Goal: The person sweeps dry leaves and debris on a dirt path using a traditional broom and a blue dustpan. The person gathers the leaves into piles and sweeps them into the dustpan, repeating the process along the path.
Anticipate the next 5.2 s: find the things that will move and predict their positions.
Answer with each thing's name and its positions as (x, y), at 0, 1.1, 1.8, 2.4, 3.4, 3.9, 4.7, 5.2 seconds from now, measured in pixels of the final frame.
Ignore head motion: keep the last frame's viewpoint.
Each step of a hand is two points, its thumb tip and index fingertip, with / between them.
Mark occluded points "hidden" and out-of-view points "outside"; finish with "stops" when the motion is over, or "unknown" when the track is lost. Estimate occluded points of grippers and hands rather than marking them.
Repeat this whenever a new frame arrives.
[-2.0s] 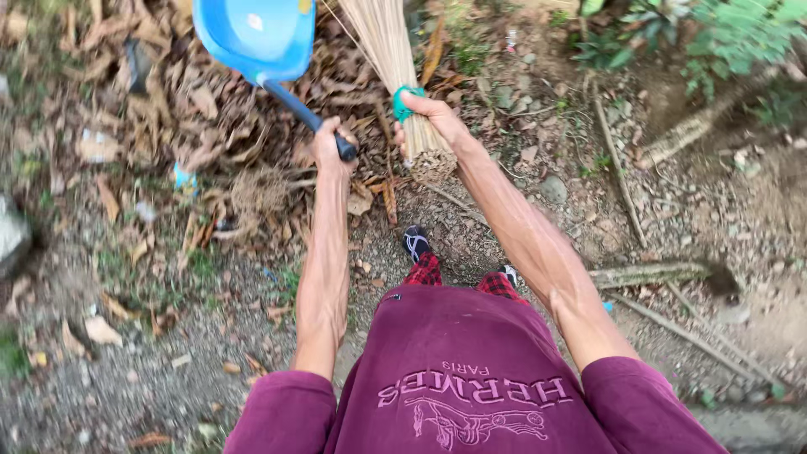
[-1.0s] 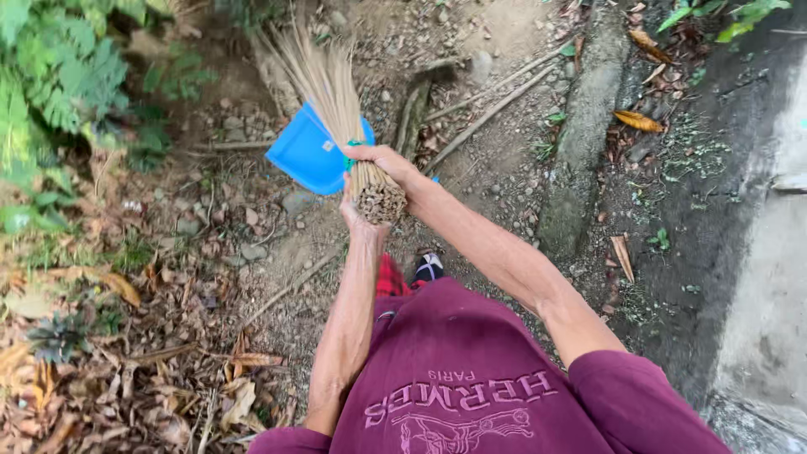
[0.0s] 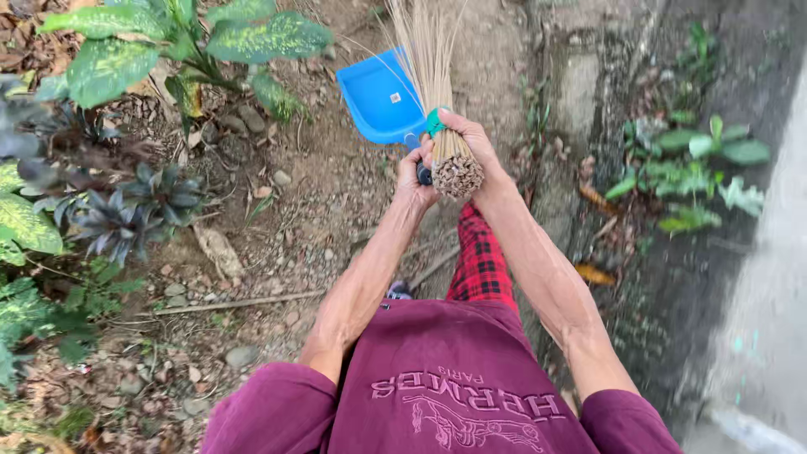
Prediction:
blue dustpan with black handle: (383, 103) outside outside outside outside outside outside outside
stick broom with green band: (434, 96) outside outside outside outside outside outside outside
left hand: (428, 140)/(431, 123) outside outside outside outside outside outside outside
right hand: (445, 108)/(433, 123) outside outside outside outside outside outside outside

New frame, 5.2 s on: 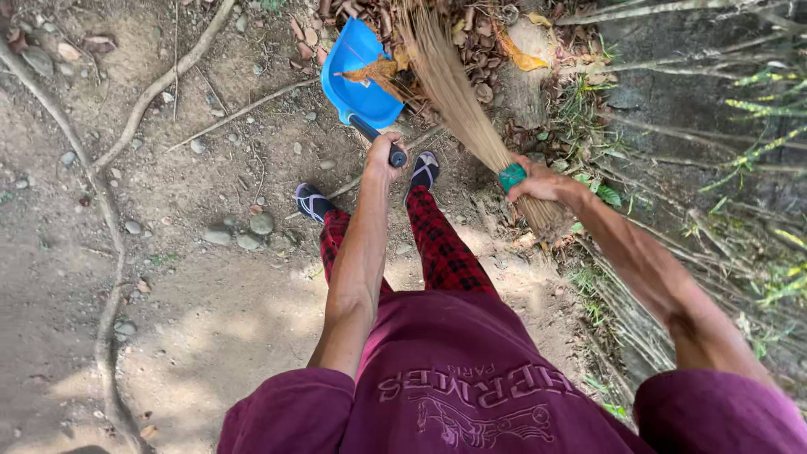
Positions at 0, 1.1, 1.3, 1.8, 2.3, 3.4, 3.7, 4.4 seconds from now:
blue dustpan with black handle: (357, 83) (356, 76) (366, 65) (372, 90) (379, 74) (383, 59) (326, 90) outside
stick broom with green band: (472, 124) (467, 138) (486, 117) (551, 67) (478, 121) (491, 101) (446, 112) (171, 99)
bunch of dry brown and yellow leaves: (397, 63) (379, 34) (385, 26) (391, 41) (391, 33) outside (281, 11) outside
left hand: (398, 129)/(398, 133) (407, 140)/(405, 142) (411, 134)/(406, 136) (418, 135)/(411, 138) (425, 117)/(420, 119) (429, 121)/(427, 128) (382, 145)/(384, 146) (120, 131)/(125, 144)
right hand: (504, 200)/(504, 153) (502, 215)/(499, 160) (517, 198)/(518, 144) (548, 137)/(558, 100) (510, 195)/(513, 153) (534, 209)/(541, 143) (508, 206)/(504, 136) (280, 184)/(244, 88)

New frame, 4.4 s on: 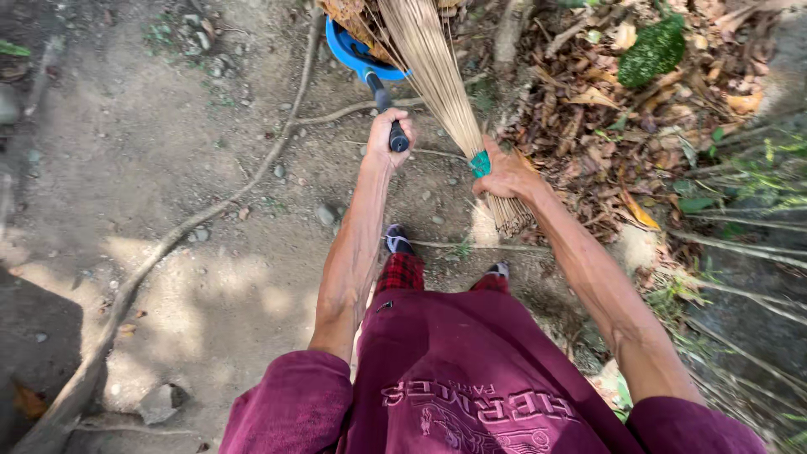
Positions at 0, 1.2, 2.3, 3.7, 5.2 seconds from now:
blue dustpan with black handle: (363, 55) outside outside outside outside
stick broom with green band: (451, 107) outside outside outside outside
bunch of dry brown and yellow leaves: (362, 19) outside outside outside outside
left hand: (409, 104)/(402, 112) outside outside outside outside
right hand: (469, 192)/(489, 128) outside outside outside outside

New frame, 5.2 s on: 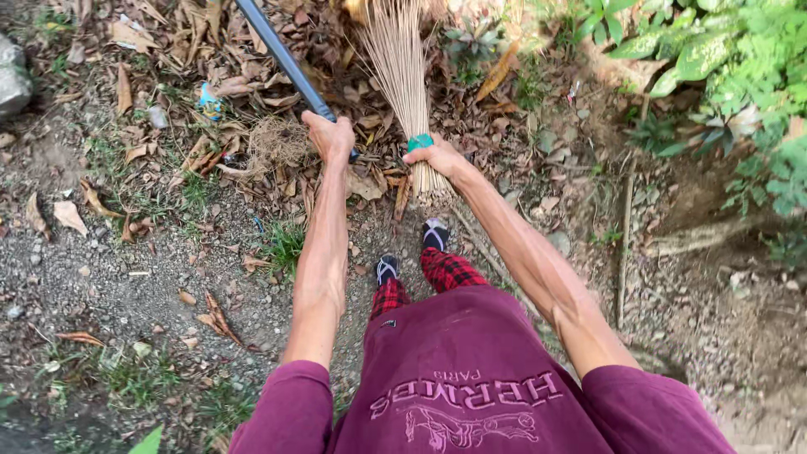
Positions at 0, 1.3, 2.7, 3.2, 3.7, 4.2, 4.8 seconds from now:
blue dustpan with black handle: (258, 23) (478, 96) outside outside outside outside outside
stick broom with green band: (409, 101) (518, 190) outside outside outside outside outside
left hand: (339, 119)/(316, 113) (447, 220)/(448, 222) outside outside outside outside outside
right hand: (400, 157)/(407, 141) (473, 224)/(481, 213) outside outside outside outside outside

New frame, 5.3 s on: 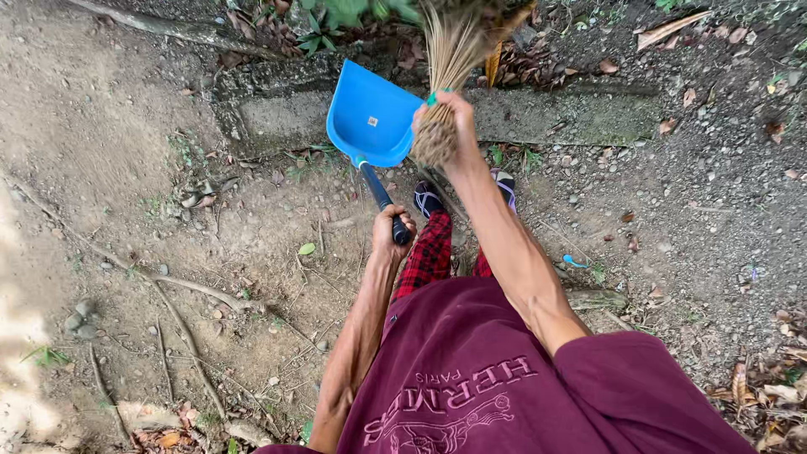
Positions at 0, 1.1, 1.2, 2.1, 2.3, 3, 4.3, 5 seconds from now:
blue dustpan with black handle: (371, 121) (436, 109) (445, 109) (496, 31) (507, 26) (546, 13) outside outside
stick broom with green band: (446, 78) (505, 86) (497, 84) (579, 108) (617, 118) (568, 154) (565, 108) (608, 102)
left hand: (403, 201)/(399, 206) (458, 193)/(454, 199) (460, 189)/(456, 195) (475, 172)/(471, 185) (482, 173)/(473, 183) (534, 183)/(527, 193) (497, 146)/(493, 146) (537, 156)/(529, 159)
right hand: (437, 92)/(434, 99) (498, 110)/(487, 117) (511, 103)/(496, 107) (593, 123)/(575, 125) (619, 133)/(603, 136) (597, 171)/(575, 173) (552, 123)/(541, 129) (608, 126)/(591, 125)

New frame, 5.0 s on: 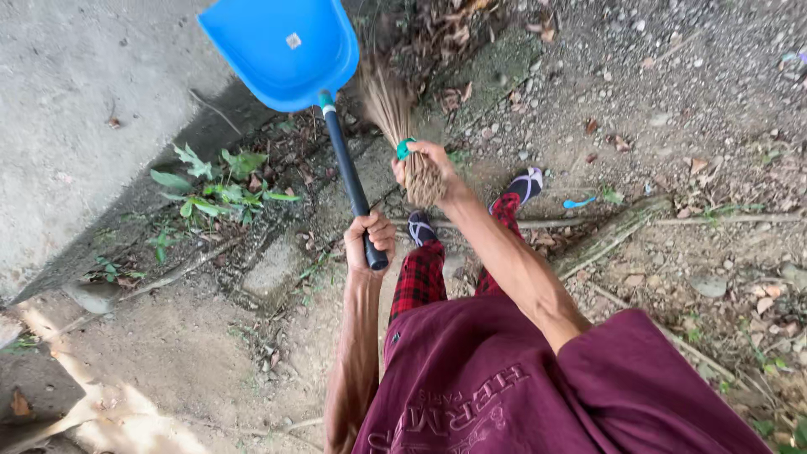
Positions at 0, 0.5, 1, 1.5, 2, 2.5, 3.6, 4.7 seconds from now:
blue dustpan with black handle: (288, 50) (310, 42) (382, 44) outside outside outside outside outside
stick broom with green band: (398, 129) (447, 100) (484, 69) (547, 42) (590, 72) (628, 86) outside (682, 36)
left hand: (371, 216)/(369, 221) (412, 204)/(411, 207) (457, 212)/(453, 222) (483, 192)/(478, 191) (503, 156)/(497, 152) (527, 106)/(526, 101) outside outside
right hand: (413, 144)/(407, 150) (454, 123)/(444, 127) (501, 81)/(484, 85) (567, 49)/(546, 54) (634, 95)/(598, 101) (636, 119)/(614, 117) (599, 12)/(572, 13) (658, 72)/(635, 65)

